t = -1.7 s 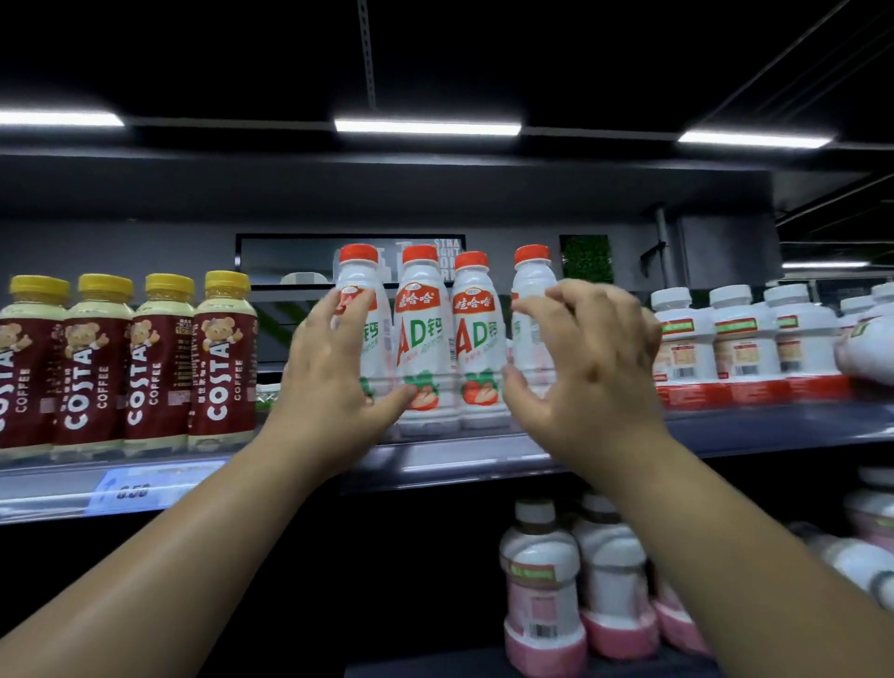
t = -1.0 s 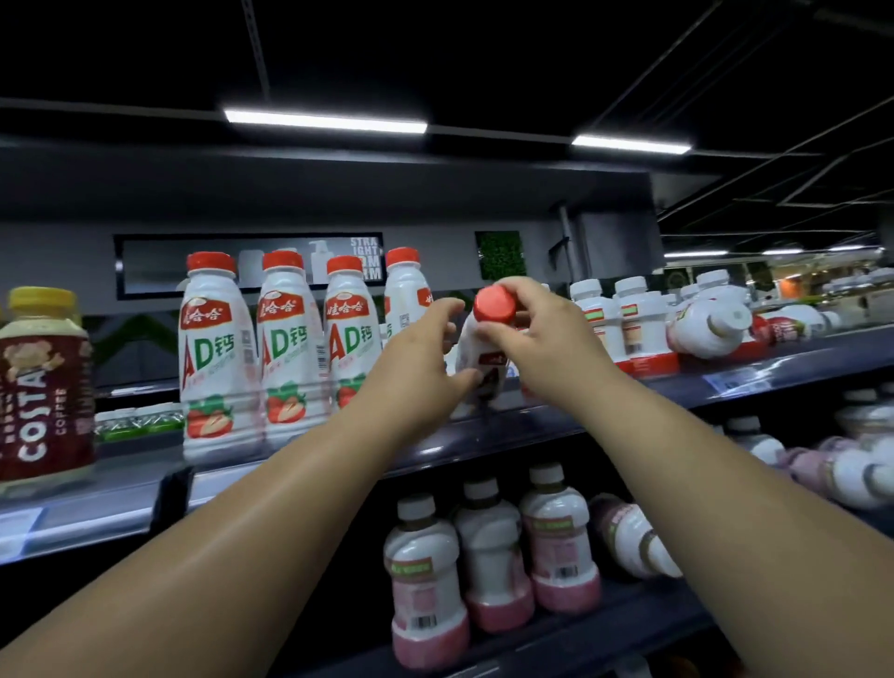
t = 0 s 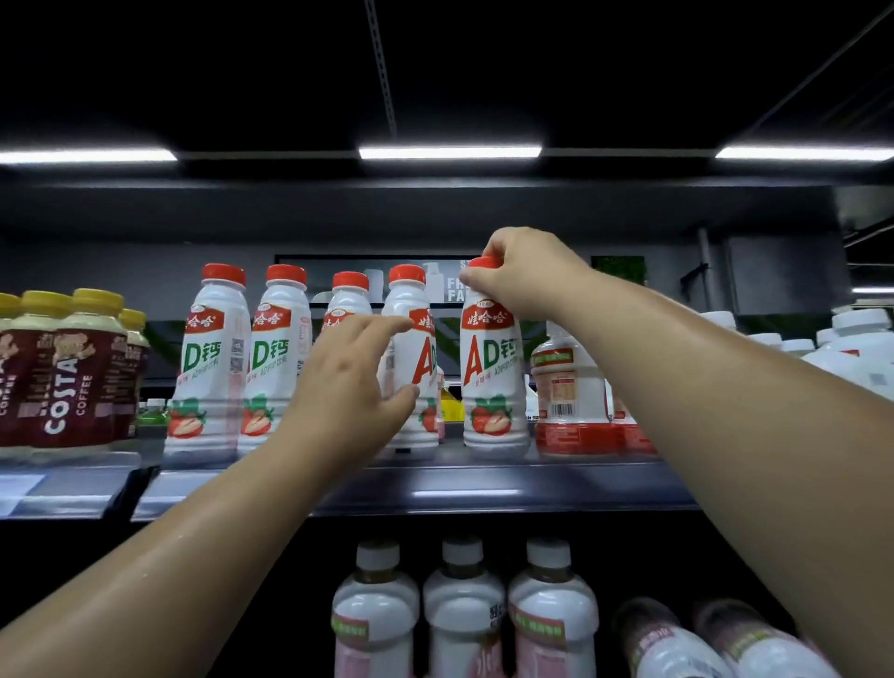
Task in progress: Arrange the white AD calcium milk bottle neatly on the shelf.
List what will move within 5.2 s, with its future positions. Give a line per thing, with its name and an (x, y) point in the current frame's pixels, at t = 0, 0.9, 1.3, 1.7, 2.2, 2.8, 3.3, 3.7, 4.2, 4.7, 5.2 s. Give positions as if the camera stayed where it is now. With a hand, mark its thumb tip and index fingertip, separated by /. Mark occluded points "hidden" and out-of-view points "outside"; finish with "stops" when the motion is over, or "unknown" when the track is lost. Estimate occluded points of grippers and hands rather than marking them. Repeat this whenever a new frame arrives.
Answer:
white AD calcium milk bottle: (493, 358) (490, 362) (490, 362) (490, 362) (490, 362) (490, 362) (490, 362) (489, 355) (480, 354) stops
white AD calcium milk bottle: (346, 343) (346, 343) (346, 343) (350, 369) (355, 366) (354, 365) (351, 366) (345, 356) stops
left hand: (414, 383)/(406, 317) (363, 339)/(352, 268) (353, 300)/(350, 250) (351, 270)/(352, 273) (370, 260)/(355, 268) (365, 258)/(359, 267) (365, 304)/(347, 246) (405, 377)/(395, 299) (430, 417)/(423, 345) (478, 423)/(461, 346) (583, 427)/(568, 348)
right hand: (456, 272)/(481, 266) (369, 413)/(437, 324) (369, 410)/(444, 325) (365, 408)/(430, 336) (370, 408)/(419, 335) (372, 405)/(421, 338) (374, 409)/(422, 344) (448, 390)/(482, 334) (459, 401)/(483, 329) (487, 432)/(494, 369) (653, 438)/(664, 368)

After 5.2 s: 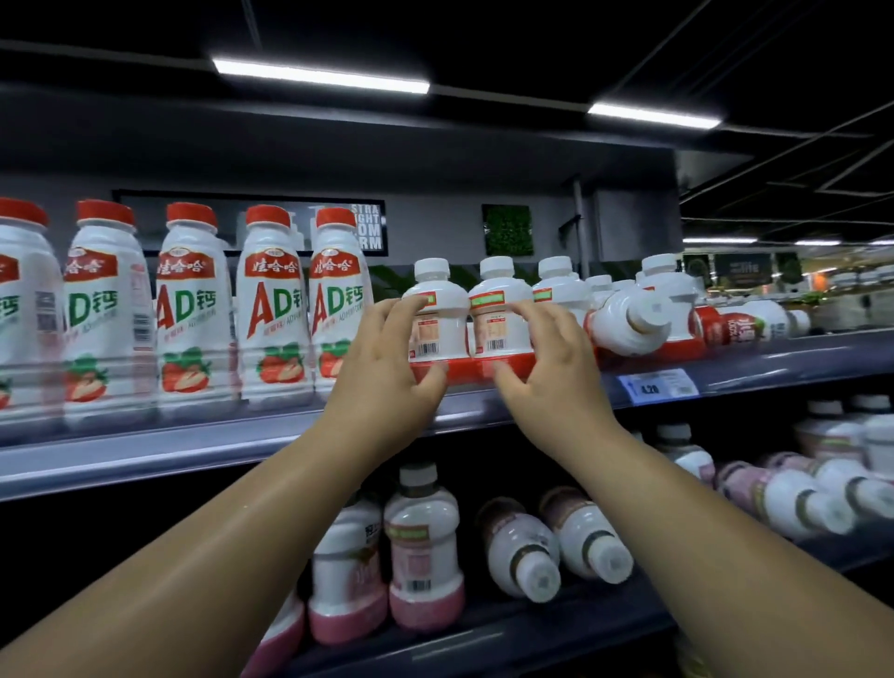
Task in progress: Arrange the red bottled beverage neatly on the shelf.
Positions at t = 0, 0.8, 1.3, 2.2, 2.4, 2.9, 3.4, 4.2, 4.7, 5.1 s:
red and white juice bottle: (436, 322) (440, 324) (438, 323) (449, 321) (444, 326) (443, 325) (444, 326) (444, 327) (454, 311) (454, 311)
left hand: (440, 362)/(427, 291) (472, 332)/(392, 273) (464, 344)/(386, 278) (472, 320)/(446, 252) (470, 293)/(455, 249) (464, 296)/(455, 274) (460, 304)/(456, 274) (457, 304)/(459, 280) (479, 295)/(474, 257) (616, 315)/(607, 277)
right hand: (499, 366)/(510, 306) (505, 340)/(520, 279) (505, 344)/(519, 275) (489, 303)/(501, 246) (471, 275)/(488, 222) (478, 315)/(479, 264) (498, 306)/(481, 261) (477, 313)/(477, 259) (512, 313)/(492, 236) (660, 346)/(626, 303)

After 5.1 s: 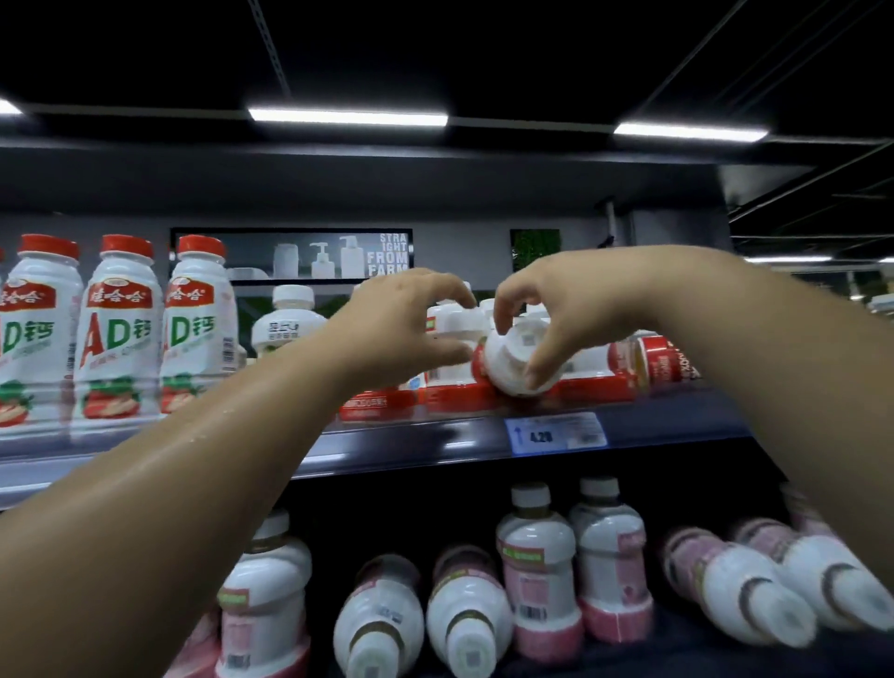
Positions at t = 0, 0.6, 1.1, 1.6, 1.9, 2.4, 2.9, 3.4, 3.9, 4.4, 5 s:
red and white juice bottle: (520, 356) (529, 340) (523, 345) (516, 346) (516, 346) (517, 346) (534, 349) stops
red and white juice bottle: (594, 363) (594, 363) (594, 363) (594, 363) (594, 363) (594, 363) (594, 363) (584, 351) stops
red and white juice bottle: (670, 361) (670, 361) (670, 361) (670, 361) (670, 361) (670, 361) (670, 361) (719, 355) (708, 349) (664, 334) (644, 338)
left hand: (477, 348)/(476, 303) (480, 292)/(489, 266) (484, 315)/(474, 286) (463, 339)/(468, 280) (447, 339)/(463, 280) (485, 346)/(487, 282) (606, 332)/(603, 267) (650, 325)/(615, 275) (644, 329)/(620, 297) (625, 321)/(607, 296) (627, 323)/(605, 292)
right hand: (520, 386)/(493, 334) (511, 273)/(504, 270) (501, 322)/(502, 288) (504, 335)/(494, 278) (503, 333)/(496, 283) (502, 327)/(497, 268) (643, 322)/(638, 264) (717, 361)/(688, 316) (732, 366)/(715, 320) (655, 330)/(638, 266) (644, 324)/(650, 275)

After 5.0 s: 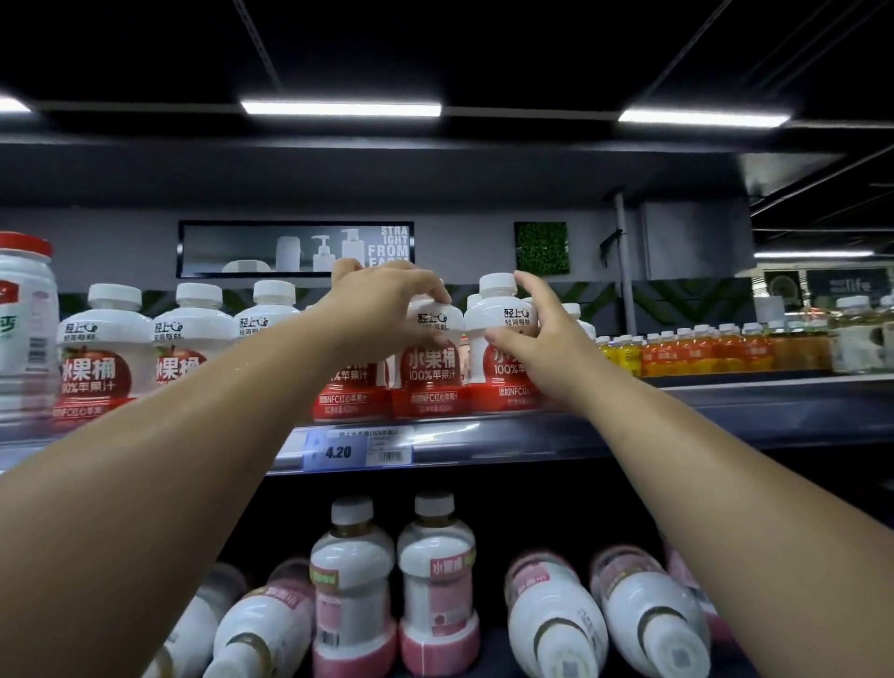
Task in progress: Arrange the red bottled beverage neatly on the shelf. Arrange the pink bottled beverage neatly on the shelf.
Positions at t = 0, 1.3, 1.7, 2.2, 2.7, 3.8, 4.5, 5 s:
red and white juice bottle: (486, 344) (486, 344) (550, 350) (586, 342) (579, 341) (575, 333) stops
left hand: (458, 328)/(449, 293) (548, 374)/(534, 315) (544, 374)/(533, 315) (547, 374)/(532, 315) (546, 375)/(529, 316) (533, 520)/(521, 437) outside/(720, 574) (850, 567)/(824, 502)
right hand: (489, 329)/(509, 275) (575, 346)/(561, 301) (526, 347)/(510, 315) (556, 312)/(574, 238) (569, 351)/(577, 312) (598, 470)/(588, 407) (805, 627)/(797, 555) (828, 592)/(812, 491)

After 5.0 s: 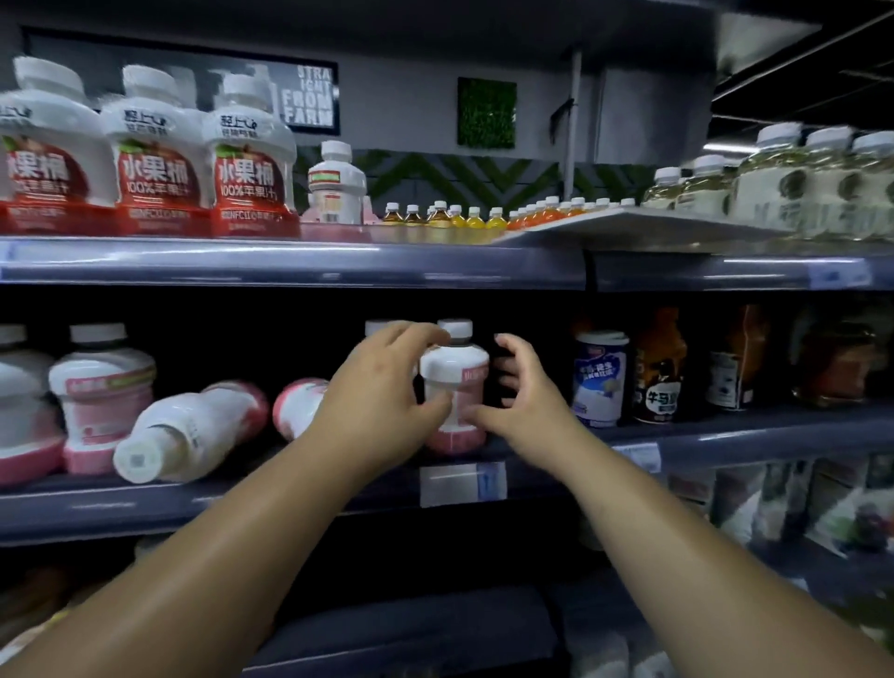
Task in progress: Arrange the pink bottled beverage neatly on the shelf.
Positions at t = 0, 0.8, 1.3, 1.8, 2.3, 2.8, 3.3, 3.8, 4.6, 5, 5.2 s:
pink and white juice bottle: (193, 431) (193, 431) (193, 431) (193, 431) (193, 431) (193, 431) (193, 431) (193, 431) (180, 410) (207, 399) (228, 396)
pink and white juice bottle: (302, 408) (302, 408) (302, 408) (302, 408) (302, 408) (302, 408) (302, 408) (302, 408) (274, 406) (303, 395) (311, 394)
pink and white juice bottle: (380, 335) (403, 386) (401, 388) (414, 390) stops
pink and white juice bottle: (455, 387) (455, 389) (482, 387) (484, 388) stops
left hand: (442, 389)/(445, 337) (433, 390)/(407, 317) (428, 404)/(368, 353) (436, 429)/(392, 374) (456, 443)/(406, 378) (454, 449)/(408, 384) (456, 454)/(410, 371) (304, 471)/(269, 339) (178, 415)/(182, 375) (231, 350)/(220, 330) (249, 437)/(204, 361)
right hand: (459, 414)/(491, 336) (444, 409)/(478, 330) (471, 424)/(504, 340) (475, 431)/(503, 346) (475, 445)/(506, 354) (472, 445)/(514, 343) (470, 446)/(516, 338) (322, 466)/(349, 339) (236, 384)/(268, 355) (253, 365)/(304, 329) (254, 435)/(340, 339)

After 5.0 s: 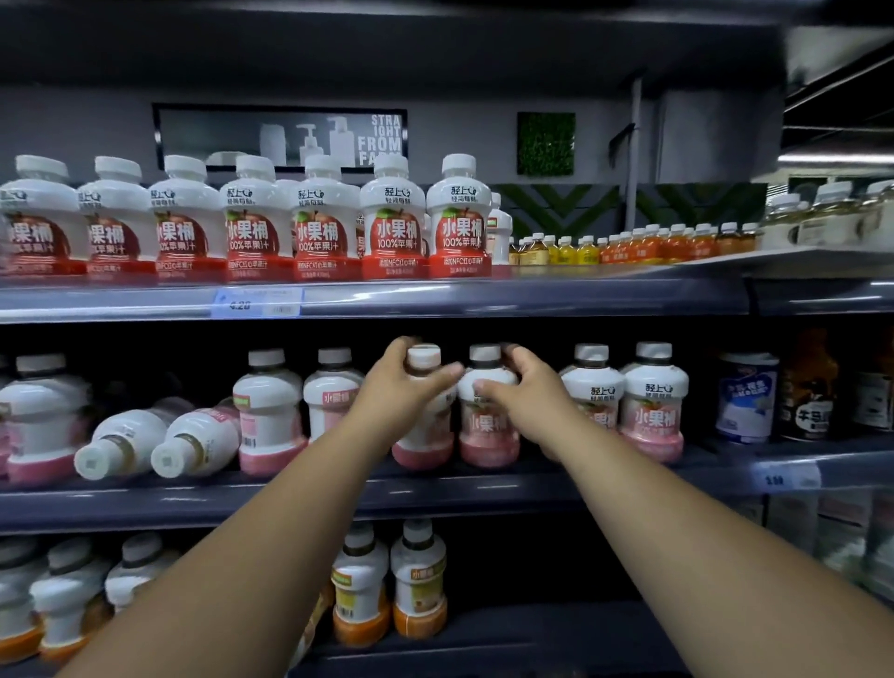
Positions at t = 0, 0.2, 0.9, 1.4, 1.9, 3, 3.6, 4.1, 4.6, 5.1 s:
pink and white juice bottle: (270, 412) (270, 412) (270, 412) (270, 412) (270, 412) (292, 406) (301, 411) (300, 411) (307, 412) (329, 411)
pink and white juice bottle: (334, 398) (334, 398) (334, 398) (334, 398) (334, 398) (373, 409) (374, 408) (375, 409) (382, 409) (390, 410)
pink and white juice bottle: (425, 408) (427, 407) (452, 409) (462, 408) stops
pink and white juice bottle: (487, 407) (489, 407) (516, 407) (529, 405) stops
left hand: (462, 368)/(434, 352) (462, 440)/(408, 377) (464, 447)/(434, 408) (473, 451)/(453, 402) (402, 438)/(372, 377) (330, 424)/(264, 376) (321, 450)/(294, 408) (324, 455)/(296, 414) (326, 454)/(297, 418) (350, 459)/(327, 415)
right hand: (467, 380)/(489, 351) (460, 439)/(514, 360) (495, 445)/(549, 377) (551, 453)/(588, 400) (426, 443)/(443, 382) (346, 445)/(411, 366) (347, 452)/(414, 370) (342, 453)/(414, 374) (347, 454)/(420, 380) (376, 467)/(429, 391)

